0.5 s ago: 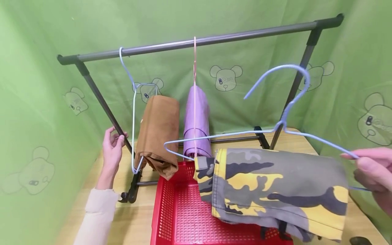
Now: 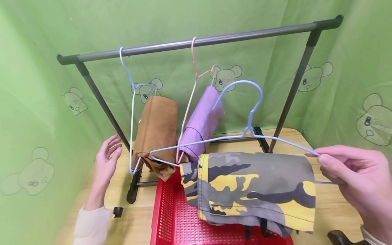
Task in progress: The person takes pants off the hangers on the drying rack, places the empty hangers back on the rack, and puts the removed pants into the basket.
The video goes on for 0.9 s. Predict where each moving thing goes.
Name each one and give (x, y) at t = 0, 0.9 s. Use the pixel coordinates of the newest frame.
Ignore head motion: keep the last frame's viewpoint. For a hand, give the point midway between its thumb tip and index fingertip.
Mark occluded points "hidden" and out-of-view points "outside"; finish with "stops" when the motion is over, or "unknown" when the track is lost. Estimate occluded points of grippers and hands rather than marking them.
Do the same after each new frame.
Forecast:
camouflage pants: (251, 191) (238, 184)
blue wire hanger: (249, 132) (230, 131)
left hand: (129, 141) (136, 162)
right hand: (323, 156) (304, 154)

